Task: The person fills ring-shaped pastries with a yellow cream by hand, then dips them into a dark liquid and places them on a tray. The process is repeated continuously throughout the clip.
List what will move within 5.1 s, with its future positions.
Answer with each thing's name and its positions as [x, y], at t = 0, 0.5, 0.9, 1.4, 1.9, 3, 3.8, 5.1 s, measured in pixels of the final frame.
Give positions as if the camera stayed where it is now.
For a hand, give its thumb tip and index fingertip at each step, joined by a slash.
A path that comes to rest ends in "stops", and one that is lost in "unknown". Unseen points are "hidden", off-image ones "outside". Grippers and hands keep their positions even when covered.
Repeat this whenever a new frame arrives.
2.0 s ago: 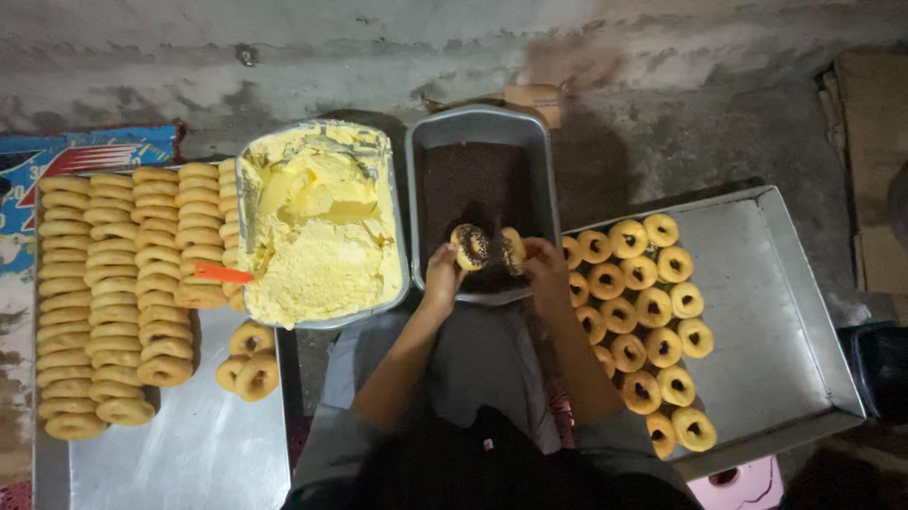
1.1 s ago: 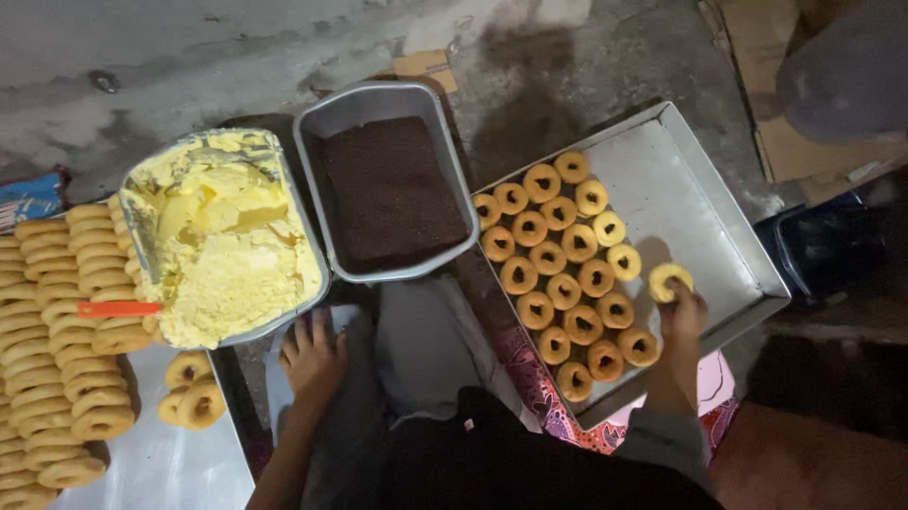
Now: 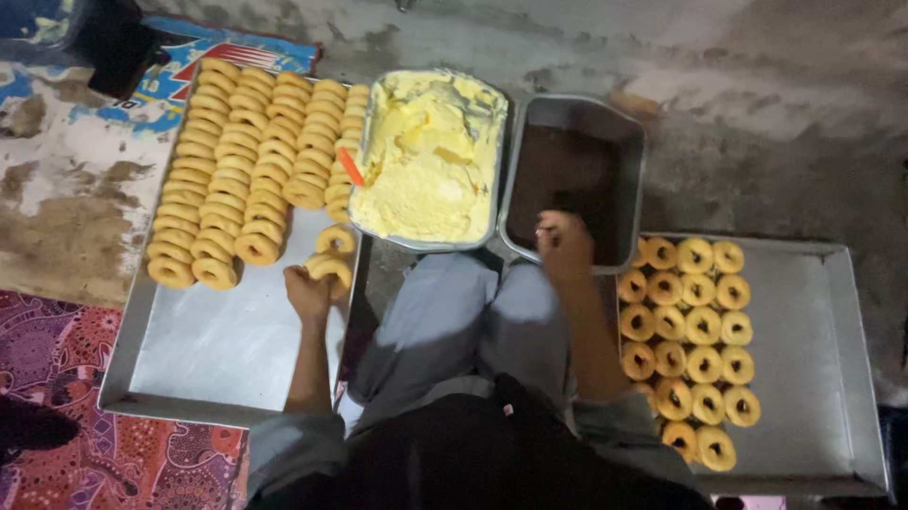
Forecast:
golden ring doughnut: [321, 271] [412, 293] [381, 306] [329, 302] [364, 299] [361, 315] [361, 263] [366, 294]
golden ring doughnut: [335, 276] [434, 279] [386, 311] [386, 285] [392, 286] [441, 279] [475, 267] [371, 265]
left hand: [335, 271]/[298, 268] [415, 290]/[398, 278] [360, 288]/[380, 279] [295, 307]/[320, 293] [334, 301]/[356, 289] [338, 326]/[353, 306] [346, 273]/[355, 257] [337, 282]/[366, 273]
right hand: [533, 232]/[540, 215] [438, 297]/[447, 275] [394, 332]/[387, 306] [399, 256]/[385, 271] [379, 298]/[384, 267] [468, 267]/[449, 265] [483, 272]/[476, 252] [379, 286]/[373, 266]

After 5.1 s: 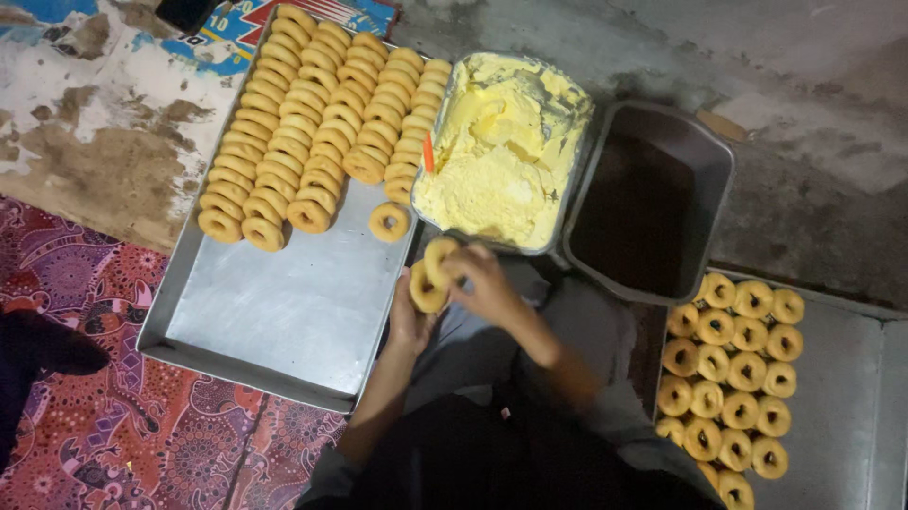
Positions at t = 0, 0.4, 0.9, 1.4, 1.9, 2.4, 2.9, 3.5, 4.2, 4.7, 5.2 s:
golden ring doughnut: [427, 288] [419, 259] [425, 258] [448, 256] [631, 244] [635, 235] [663, 260] outside hidden hidden hidden
golden ring doughnut: [443, 262] [425, 247] [431, 252] [508, 256] [695, 253] [738, 231] [730, 275] outside [786, 497] stops
golden ring doughnut: [389, 221] [389, 221] [389, 221] [389, 221] [389, 221] [389, 221] [389, 221] [389, 221] [379, 230] [331, 201] [525, 329]
golden ring doughnut: [308, 215] [308, 215] [308, 215] [308, 215] [308, 215] [308, 215] [308, 215] [308, 215] [308, 215] [293, 206] [516, 311]
left hand: [403, 272]/[430, 266] [401, 250]/[425, 241] [402, 246]/[427, 235] [426, 249]/[447, 237] [634, 248]/[624, 242] [617, 226]/[631, 228] [638, 246]/[636, 240] [447, 268]/[444, 254] [381, 227]/[360, 229] [335, 193]/[306, 195] [523, 314]/[510, 299]
right hand: [448, 286]/[448, 266] [441, 265]/[435, 252] [448, 266]/[439, 247] [491, 278]/[485, 260] [661, 255]/[663, 244] [693, 243]/[696, 230] [699, 274]/[686, 260] [801, 505]/[806, 501] [778, 396]/[784, 392] [595, 263]/[611, 243] [541, 322]/[535, 309]

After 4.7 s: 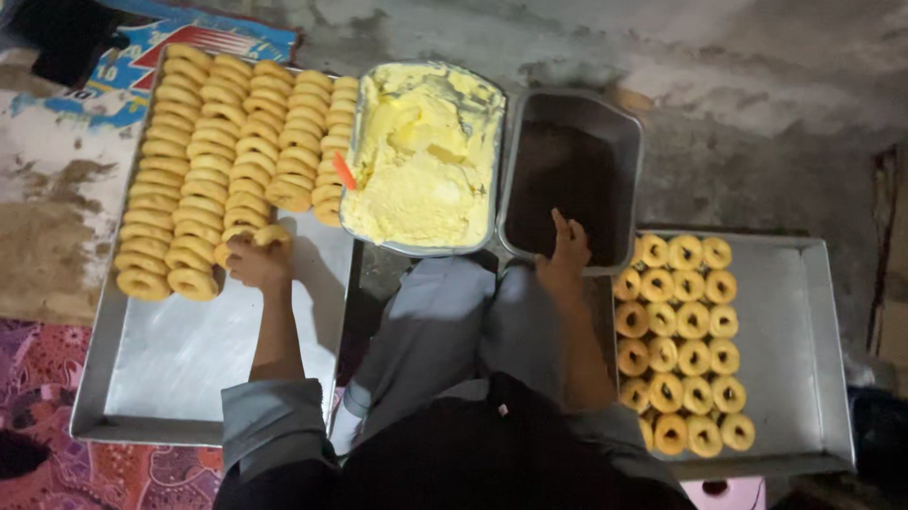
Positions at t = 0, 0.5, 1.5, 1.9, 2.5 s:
golden ring doughnut: [272, 239] [492, 326] [392, 216] [373, 255] [396, 222]
golden ring doughnut: [234, 254] [479, 310] [370, 285] [368, 271] [382, 263]
left hand: [274, 231]/[243, 240] [484, 313]/[469, 300] [338, 279]/[357, 267] [343, 268]/[366, 252] [360, 274]/[370, 253]
right hand: [545, 246]/[556, 223] [505, 315]/[498, 303] [392, 235]/[388, 218] [384, 272]/[375, 258] [398, 243]/[392, 222]

